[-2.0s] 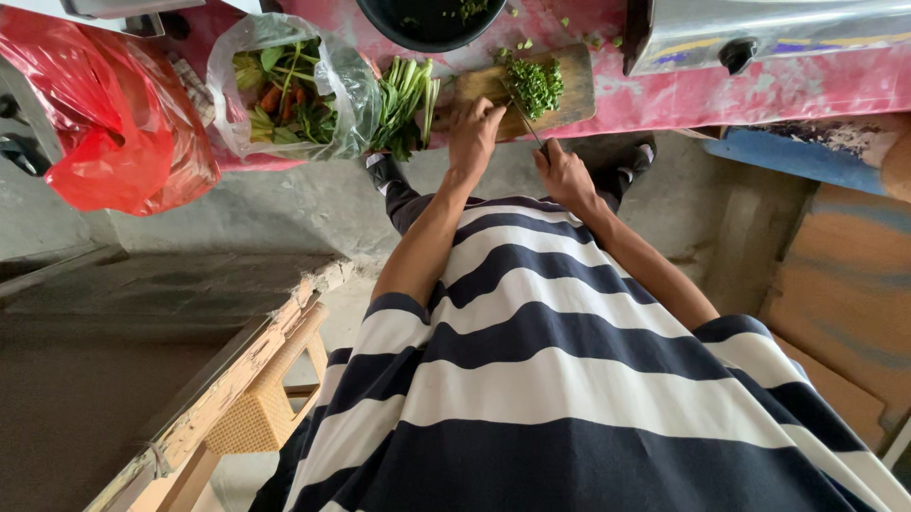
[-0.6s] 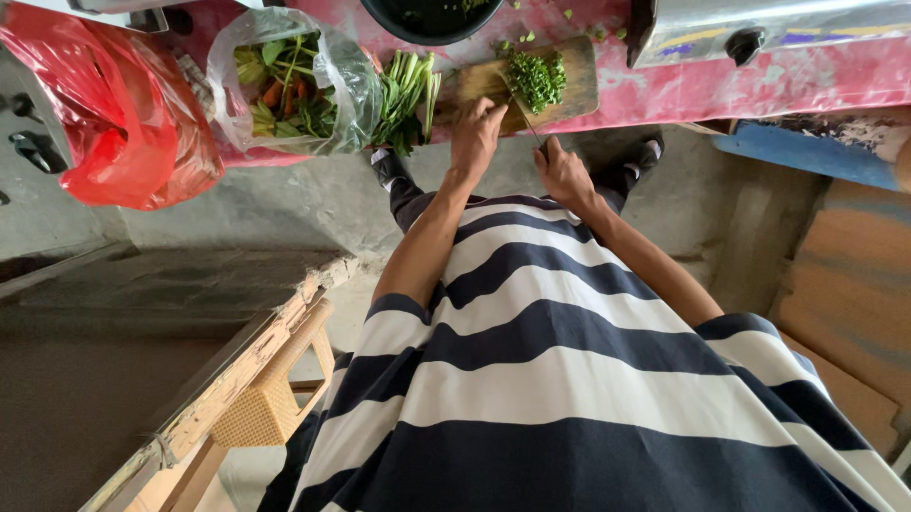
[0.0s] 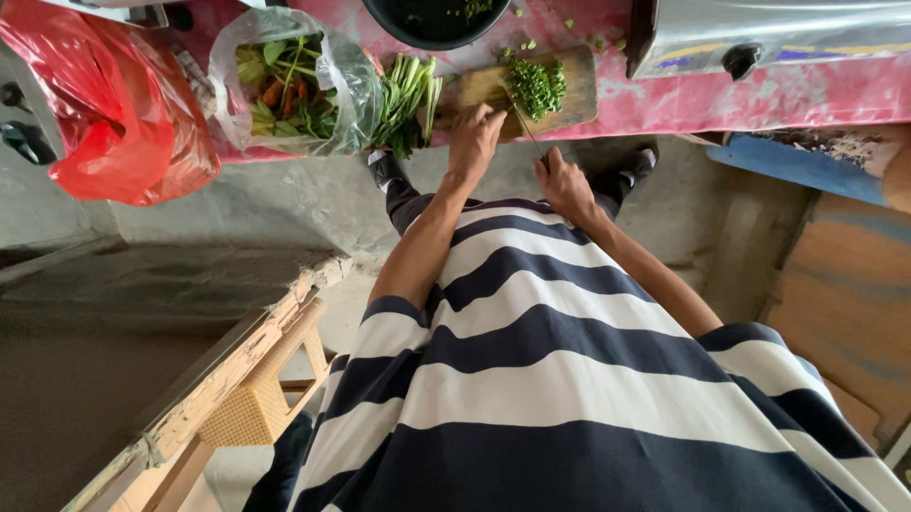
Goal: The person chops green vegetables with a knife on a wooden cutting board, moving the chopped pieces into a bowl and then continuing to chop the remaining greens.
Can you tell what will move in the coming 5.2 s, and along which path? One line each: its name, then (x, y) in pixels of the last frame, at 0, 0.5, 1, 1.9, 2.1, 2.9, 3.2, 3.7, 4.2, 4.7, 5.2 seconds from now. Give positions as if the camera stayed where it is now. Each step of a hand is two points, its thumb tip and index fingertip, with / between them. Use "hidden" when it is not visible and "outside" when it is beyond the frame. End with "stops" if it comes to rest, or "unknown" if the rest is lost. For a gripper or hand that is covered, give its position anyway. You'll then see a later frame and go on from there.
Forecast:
right hand: (537, 164)/(551, 163) (534, 161)/(549, 161) (531, 154)/(546, 149) (533, 159)/(547, 161) (528, 147)/(545, 147) (530, 154)/(546, 150) (530, 158)/(545, 156) (534, 163)/(547, 162) (530, 167)/(539, 157) (528, 148)/(543, 148) (528, 153)/(545, 148)

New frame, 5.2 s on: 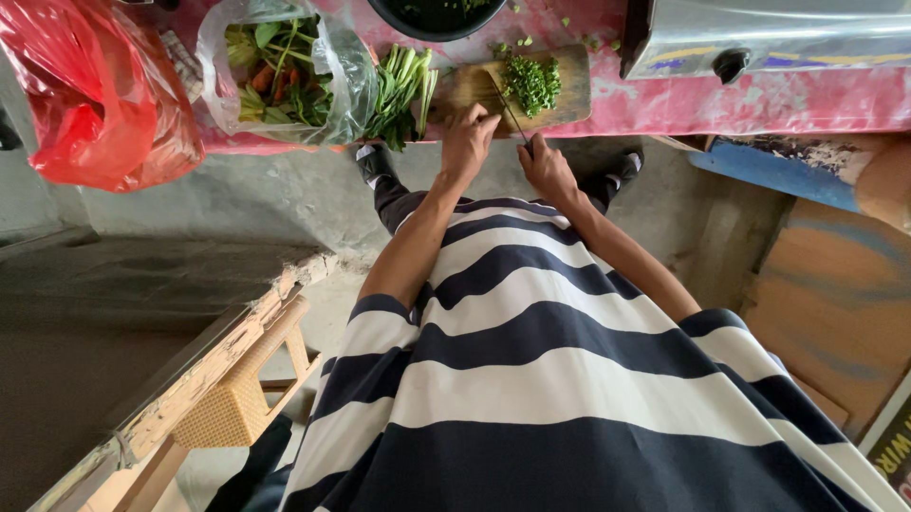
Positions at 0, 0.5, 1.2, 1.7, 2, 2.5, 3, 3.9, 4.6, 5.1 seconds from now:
left hand: (493, 128)/(498, 119) (494, 124)/(497, 118) (496, 122)/(495, 115) (491, 126)/(495, 118) (491, 128)/(496, 118) (495, 126)/(496, 119) (493, 137)/(495, 125) (491, 150)/(496, 116) (495, 153)/(493, 117) (501, 154)/(496, 114)
right hand: (519, 151)/(536, 147) (523, 162)/(535, 161) (523, 160)/(536, 159) (527, 170)/(540, 171) (520, 150)/(534, 149) (525, 163)/(540, 160) (524, 167)/(535, 163) (524, 163)/(538, 159) (524, 166)/(537, 165) (527, 156)/(532, 145)

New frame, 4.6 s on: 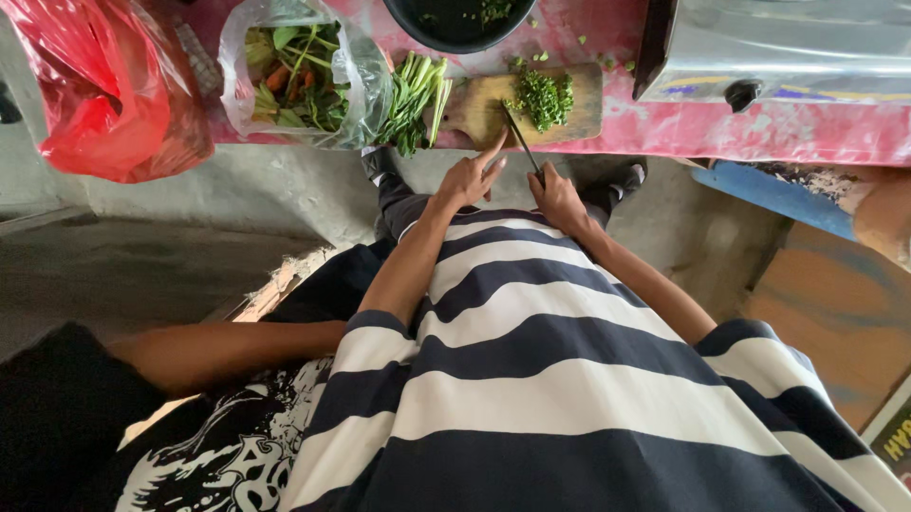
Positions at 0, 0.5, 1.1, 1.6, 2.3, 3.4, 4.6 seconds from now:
right hand: (530, 179)/(543, 178) (534, 169)/(539, 158) (531, 180)/(545, 179) (540, 180)/(540, 167) (529, 169)/(542, 158) (530, 175)/(546, 169) (536, 188)/(550, 194)

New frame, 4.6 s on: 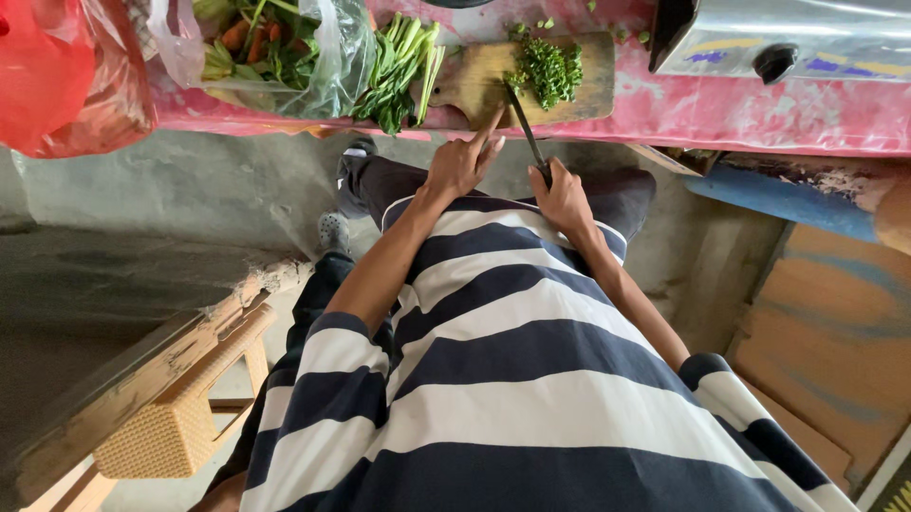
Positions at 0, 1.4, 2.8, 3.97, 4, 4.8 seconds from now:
kitchen knife: (530, 135) (527, 132) (520, 114) (528, 127) stops
small bunch of green stalks: hidden hidden (434, 80) (484, 107) stops
left hand: (500, 144)/(496, 103) (497, 127)/(498, 95) (441, 104)/(447, 73) (487, 121)/(502, 107) stops
right hand: (531, 168)/(545, 176) (528, 166)/(545, 174) (522, 144)/(531, 148) (529, 162)/(541, 168) stops

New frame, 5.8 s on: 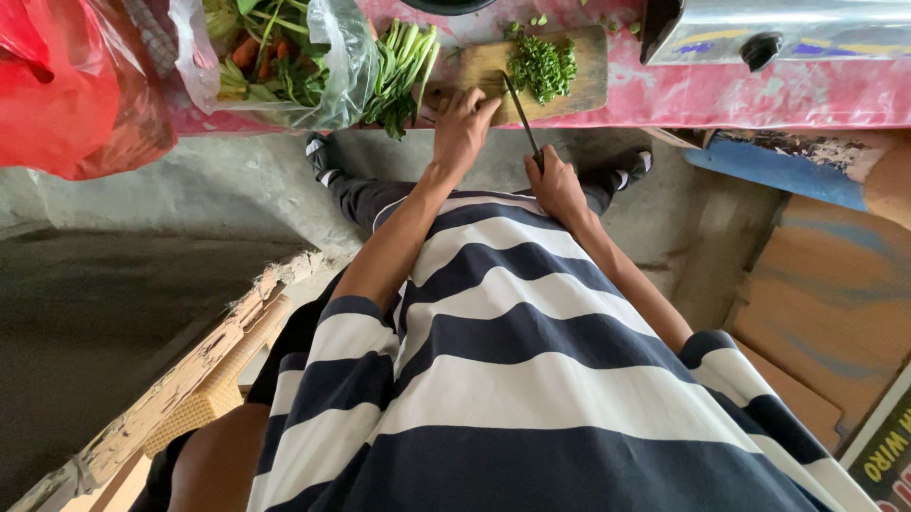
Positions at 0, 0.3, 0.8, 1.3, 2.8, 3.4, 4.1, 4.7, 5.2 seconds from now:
kitchen knife: (527, 127) (521, 115) (523, 121) (516, 108) (517, 115) (523, 110) (518, 103) (518, 111) (518, 111)
right hand: (527, 160)/(542, 163) (523, 149)/(538, 149) (528, 156)/(542, 155) (517, 142)/(535, 141) (522, 151)/(535, 151) (525, 145)/(542, 147) (520, 137)/(536, 138) (518, 144)/(533, 145) (520, 146)/(536, 148)

